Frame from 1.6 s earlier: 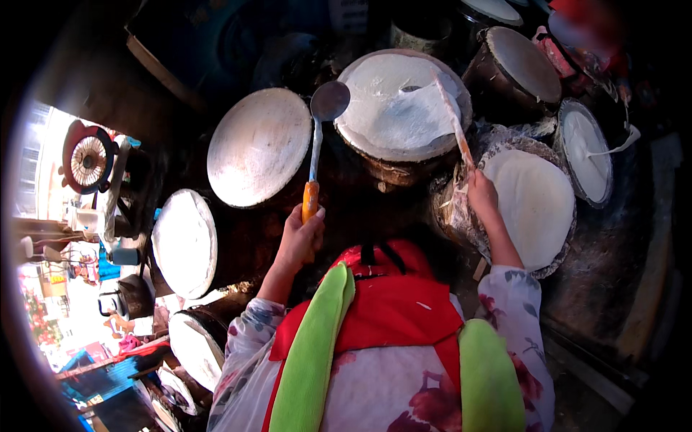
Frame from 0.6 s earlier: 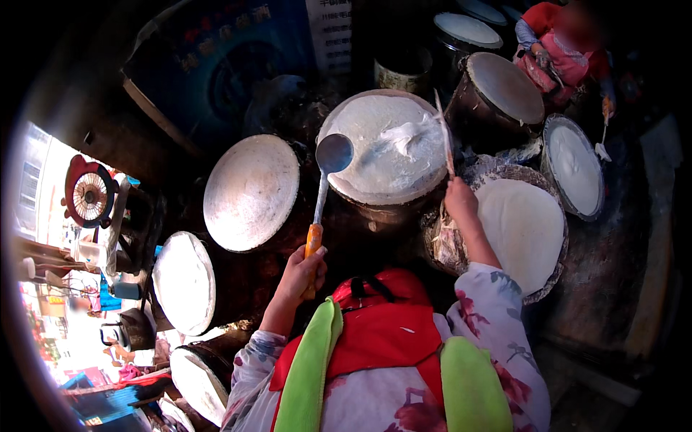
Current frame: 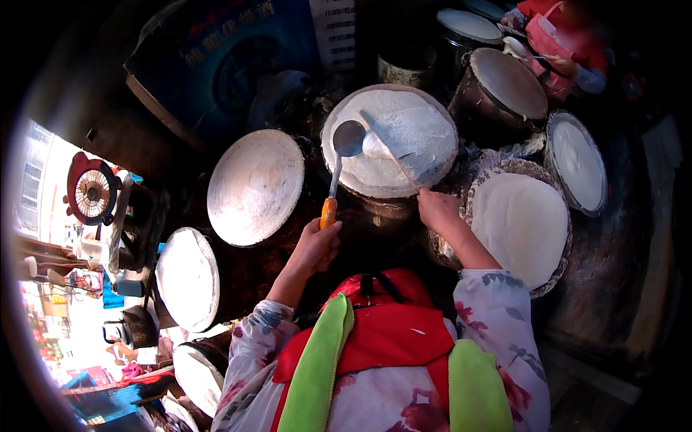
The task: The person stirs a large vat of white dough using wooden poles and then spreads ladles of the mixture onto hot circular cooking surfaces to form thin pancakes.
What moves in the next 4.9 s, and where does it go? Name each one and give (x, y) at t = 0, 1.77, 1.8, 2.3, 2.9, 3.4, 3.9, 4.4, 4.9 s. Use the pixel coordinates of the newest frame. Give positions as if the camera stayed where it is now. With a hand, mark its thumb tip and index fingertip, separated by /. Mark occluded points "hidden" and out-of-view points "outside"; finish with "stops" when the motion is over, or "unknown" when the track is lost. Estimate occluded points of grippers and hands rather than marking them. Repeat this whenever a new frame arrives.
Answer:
metal ladle with orange handle: (334, 181) (257, 306) (257, 315) (268, 417) (239, 429) (231, 422) (229, 423) (259, 400) (287, 354)
long flat spreading spatula: (393, 156) (380, 185) (371, 198) (264, 300) (166, 321) (163, 310) (145, 339) (248, 144) (489, 175)
thin round pancake: (187, 279) (187, 279) (187, 279) (187, 279) (187, 279) (196, 280) (163, 314) (311, 215) (541, 199)
left hand: (339, 223)/(335, 227) (276, 335)/(286, 328) (277, 342)/(287, 334) (293, 427)/(299, 422) outside outside/(252, 430) outside/(253, 431) (277, 419)/(280, 416) (291, 377)/(300, 375)
right hand: (426, 199)/(429, 200) (417, 221)/(426, 220) (414, 227)/(422, 226) (319, 309)/(320, 303) (181, 290)/(180, 288) (161, 275)/(161, 277) (140, 284)/(138, 286) (316, 157)/(314, 147) (560, 227)/(559, 218)

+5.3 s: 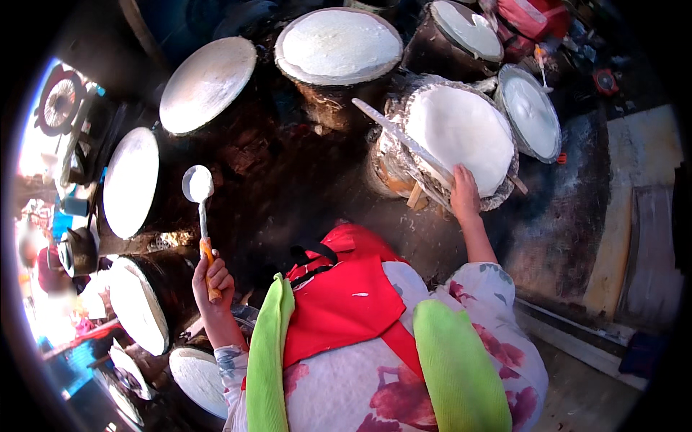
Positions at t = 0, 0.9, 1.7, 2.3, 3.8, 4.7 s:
metal ladle with orange handle: (203, 225) (201, 368) (219, 396) (189, 293) (222, 344) (352, 406)
long flat spreading spatula: (409, 143) (157, 301) (164, 347) (213, 182) (246, 234) (305, 370)
thin round pancake: (462, 138) hidden hidden (429, 144) hidden hidden
thin round pancake: (137, 306) (137, 306) (138, 298) (299, 194) (445, 126) (445, 126)
left hand: (203, 257)/(213, 252) (224, 373)/(224, 365) (240, 397)/(235, 390) (206, 317)/(211, 307) (255, 363)/(263, 355) (370, 399)/(376, 400)
right hand: (456, 186)/(458, 167) (178, 247)/(171, 251) (144, 285)/(143, 281) (301, 178)/(305, 171) (300, 226)/(313, 218) (318, 348)/(322, 335)

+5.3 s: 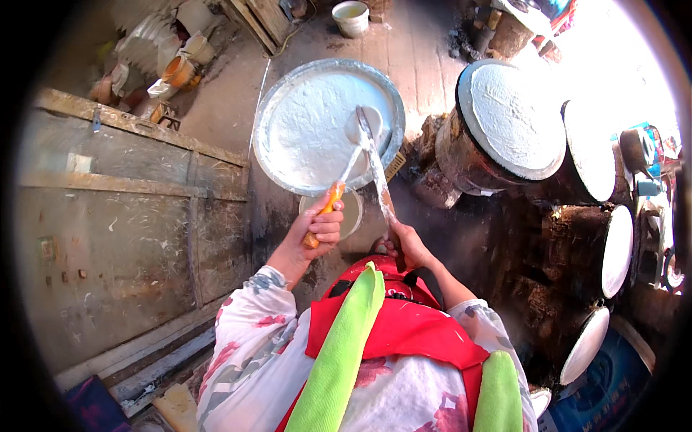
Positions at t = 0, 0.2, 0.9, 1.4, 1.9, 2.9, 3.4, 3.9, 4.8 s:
metal ladle with orange handle: (346, 173) (315, 138) (324, 152) (543, 139) (629, 312) (593, 354) (607, 337) (609, 326) (616, 309)
long flat spreading spatula: (376, 170) (366, 120) (454, 133) (559, 231) (570, 356) (568, 375) (575, 373) (587, 355) (586, 363)
left hand: (326, 194)/(335, 207) (290, 178)/(304, 195) (328, 178)/(331, 190) (522, 154)/(519, 173) (624, 305)/(617, 313) (585, 343)/(590, 340) (598, 326)/(604, 322) (600, 318)/(606, 312) (606, 311)/(607, 302)
right hand: (394, 218)/(387, 232) (392, 183)/(386, 205) (465, 207)/(457, 221) (534, 273)/(518, 278) (552, 359)/(551, 354) (560, 366)/(556, 366) (563, 364)/(560, 365) (566, 361)/(565, 362) (565, 373)/(564, 372)

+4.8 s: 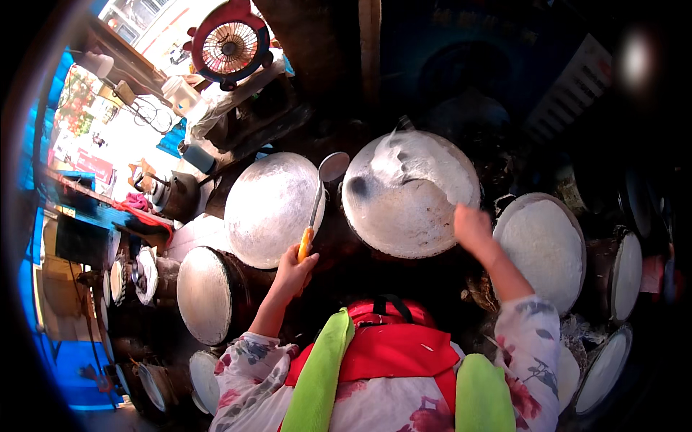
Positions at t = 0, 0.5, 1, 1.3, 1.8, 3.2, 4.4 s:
metal ladle with orange handle: (315, 212) (311, 221) (307, 237) (311, 235) (329, 264) (295, 250) (331, 241)
long flat spreading spatula: (430, 171) (428, 165) (411, 175) (409, 223) (421, 248) (387, 254) (453, 220)
left hand: (318, 256)/(311, 248) (317, 264)/(312, 257) (316, 281)/(311, 274) (315, 281)/(310, 273) (314, 314)/(309, 297) (296, 290)/(299, 283) (328, 278)/(327, 276)
right hand: (454, 220)/(454, 219) (454, 202)/(455, 202) (445, 196)/(447, 196) (460, 253)/(464, 251) (428, 304)/(431, 301) (409, 299)/(414, 303) (445, 263)/(448, 268)

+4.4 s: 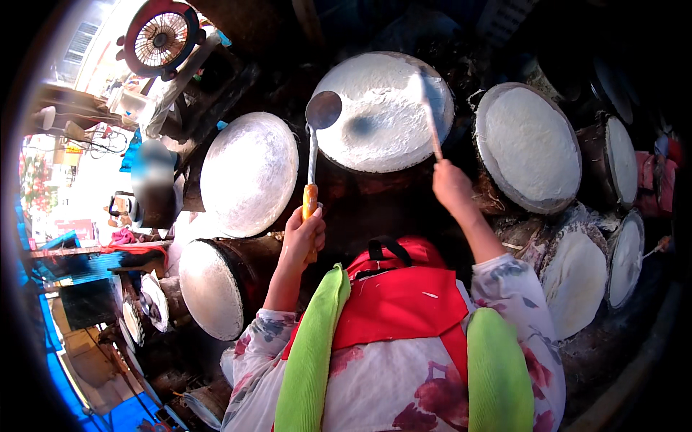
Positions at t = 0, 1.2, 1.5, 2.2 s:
metal ladle with orange handle: (311, 171) (312, 157) (294, 161) (249, 193)
long flat spreading spatula: (431, 121) (374, 131) (341, 134) (372, 143)
left hand: (320, 210)/(320, 210) (320, 189)/(318, 196) (296, 200)/(308, 196) (243, 223)/(261, 210)
right hand: (437, 166)/(442, 171) (394, 178)/(400, 184) (362, 183)/(368, 189) (402, 162)/(409, 165)

